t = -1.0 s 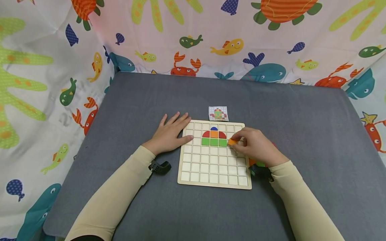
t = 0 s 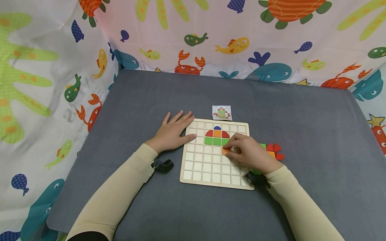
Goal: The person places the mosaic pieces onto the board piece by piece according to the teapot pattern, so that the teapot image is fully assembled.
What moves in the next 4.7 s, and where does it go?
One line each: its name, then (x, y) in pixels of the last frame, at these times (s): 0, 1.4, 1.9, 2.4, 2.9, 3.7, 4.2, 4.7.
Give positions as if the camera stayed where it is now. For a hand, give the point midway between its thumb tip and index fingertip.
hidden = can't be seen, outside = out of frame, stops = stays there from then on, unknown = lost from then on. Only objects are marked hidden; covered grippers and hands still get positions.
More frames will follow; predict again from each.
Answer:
green square tile: (263, 146) (262, 147) (262, 146) (245, 144) (226, 144) (217, 150) stops
right hand: (225, 153) (260, 147) (261, 146) (246, 145) (227, 144) (217, 150) (216, 151) (223, 150)

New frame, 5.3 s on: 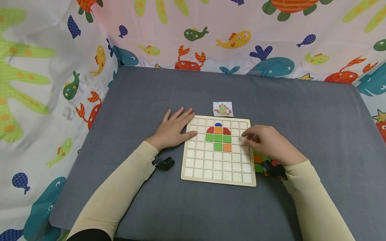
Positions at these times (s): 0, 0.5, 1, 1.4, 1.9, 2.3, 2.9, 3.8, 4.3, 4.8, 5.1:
orange square tile: (273, 151) (273, 151) (272, 152) (273, 151) (272, 148) (262, 142) (235, 139) (208, 145) stops
right hand: (243, 141) (261, 145) (269, 151) (271, 152) (269, 150) (260, 143) (234, 138) (210, 145) (209, 146) (210, 147) (214, 145)

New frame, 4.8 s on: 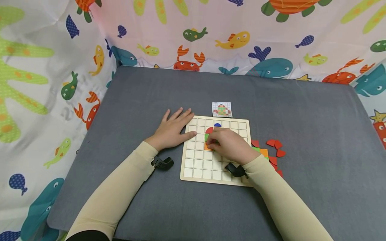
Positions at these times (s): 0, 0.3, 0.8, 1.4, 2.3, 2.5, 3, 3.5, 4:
green square tile: (257, 149) (257, 149) (257, 149) (257, 149) (255, 150) (256, 149) (245, 148) (228, 151) (226, 156)
right hand: (209, 147) (213, 146) (228, 138) (248, 144) (255, 152) (255, 149) (245, 148) (231, 152) (227, 156)

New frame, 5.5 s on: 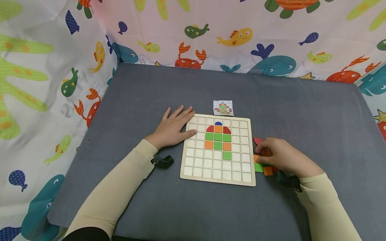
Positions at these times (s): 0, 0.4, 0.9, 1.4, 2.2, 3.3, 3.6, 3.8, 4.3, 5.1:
orange square tile: (257, 158) (257, 159) (246, 153) (226, 149) (217, 154) stops
right hand: (255, 158) (259, 159) (248, 154) (229, 151) (218, 154) (235, 143) (247, 140) (251, 148) (257, 168) (259, 167)

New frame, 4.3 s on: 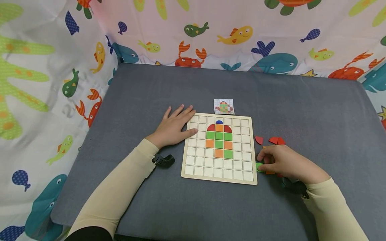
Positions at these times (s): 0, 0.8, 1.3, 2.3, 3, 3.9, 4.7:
green square tile: (259, 167) (260, 169) (260, 163) (217, 147) (209, 153) stops
right hand: (258, 166) (260, 166) (259, 162) (218, 147) (208, 152) (222, 147) (255, 145)

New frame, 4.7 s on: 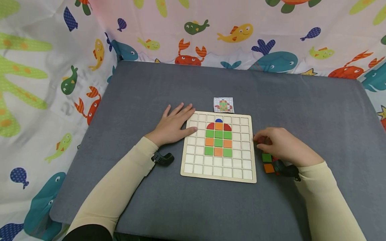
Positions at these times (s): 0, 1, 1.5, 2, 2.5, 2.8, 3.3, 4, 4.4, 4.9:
orange square tile: hidden (263, 152) (244, 153) (228, 159) (227, 162) stops
green square tile: (267, 157) (267, 157) (267, 157) (267, 157) (267, 157) (267, 157) (267, 157) (264, 161) (250, 153) (226, 156)
right hand: (255, 144) (262, 152) (247, 154) (231, 160) (229, 162) (235, 158) (255, 154) (261, 159) (253, 154) (232, 157)

